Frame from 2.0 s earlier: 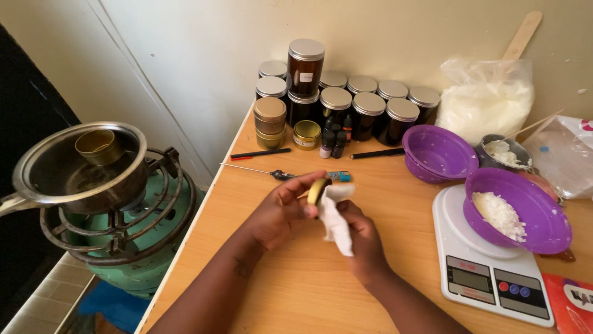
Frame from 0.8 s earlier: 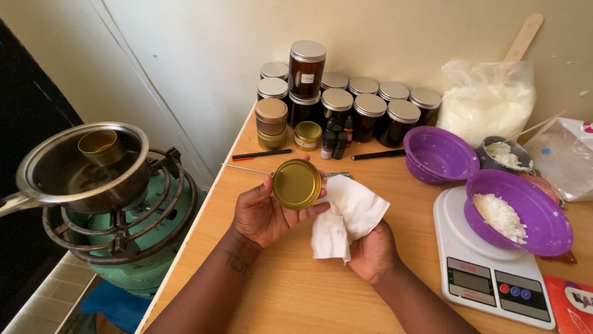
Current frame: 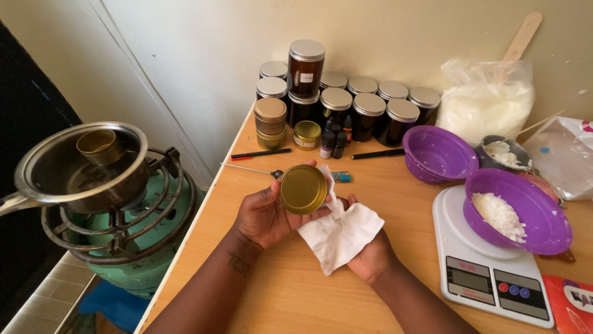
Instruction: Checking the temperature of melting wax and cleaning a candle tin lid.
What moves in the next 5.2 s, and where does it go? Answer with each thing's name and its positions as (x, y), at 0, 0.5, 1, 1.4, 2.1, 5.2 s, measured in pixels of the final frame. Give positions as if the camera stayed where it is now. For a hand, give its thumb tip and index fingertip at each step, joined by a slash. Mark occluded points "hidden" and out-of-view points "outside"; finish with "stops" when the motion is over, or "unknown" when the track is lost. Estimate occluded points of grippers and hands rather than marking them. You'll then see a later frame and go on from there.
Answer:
gold tin lid: (303, 188) (294, 175) (317, 194) (317, 200) (320, 201) (309, 192)
white tissue: (339, 232) (345, 213) (325, 217) (326, 212) (322, 244) (319, 232)
left hand: (277, 181)/(314, 159) (275, 171)/(299, 157) (313, 202)/(329, 179) (316, 208)/(332, 184) (317, 223)/(324, 184) (319, 203)/(326, 183)
right hand: (339, 193)/(327, 174) (351, 202)/(363, 193) (324, 224)/(316, 211) (326, 227)/(317, 201) (326, 229)/(319, 233) unknown

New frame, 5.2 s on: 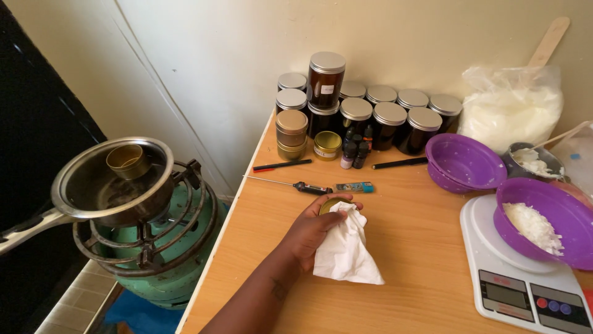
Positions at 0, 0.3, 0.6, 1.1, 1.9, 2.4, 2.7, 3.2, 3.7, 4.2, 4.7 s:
gold tin lid: (334, 206) (333, 205) (331, 205) (331, 203) (332, 219) (331, 208) (328, 218) (322, 209) (334, 219) (333, 213) (329, 220)
white tissue: (346, 247) (345, 246) (344, 245) (342, 244) (326, 245) (327, 232) (317, 253) (321, 246) (320, 263) (325, 253) (323, 270)
left hand: (345, 218)/(351, 197) (346, 218)/(351, 195) (344, 216)/(350, 195) (342, 213)/(349, 193) (321, 195)/(344, 202) (320, 194)/(342, 197) (321, 195)/(342, 198) (317, 197)/(333, 200) (330, 199)/(345, 209) (327, 201)/(344, 205) (326, 198)/(341, 206)

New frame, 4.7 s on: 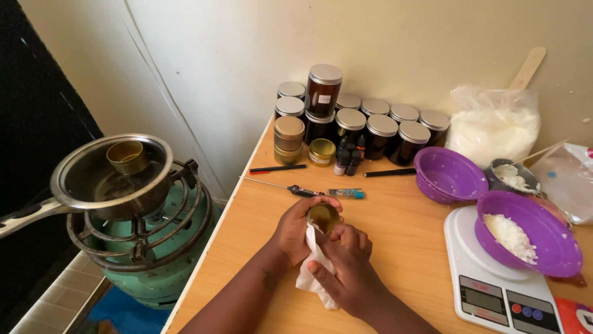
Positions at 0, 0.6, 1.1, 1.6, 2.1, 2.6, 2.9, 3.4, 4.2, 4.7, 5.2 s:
gold tin lid: (322, 219) (322, 214) (319, 213) (327, 219) (327, 214) (319, 217) (313, 211) (310, 209) hidden hidden hidden
white tissue: (314, 266) (320, 250) (316, 268) (315, 261) (318, 266) (330, 256) (354, 241) (360, 238) (324, 230) (326, 231) (357, 228)
left hand: (321, 198)/(334, 206) (324, 200)/(337, 204) (314, 197)/(330, 199) (324, 201)/(339, 209) (323, 201)/(338, 206) (320, 197)/(335, 201) (311, 188)/(318, 190) (299, 194)/(313, 189) (331, 219)/(337, 213) (345, 225)/(350, 223) (357, 239)/(360, 230)
right hand: (310, 263)/(307, 232) (315, 248)/(330, 243) (314, 259)/(314, 248) (310, 264)/(314, 232) (312, 252)/(324, 244) (341, 236)/(334, 232) (372, 222)/(366, 226) (382, 225)/(376, 216) (332, 242)/(332, 213) (336, 235)/(339, 214) (374, 214)/(360, 214)

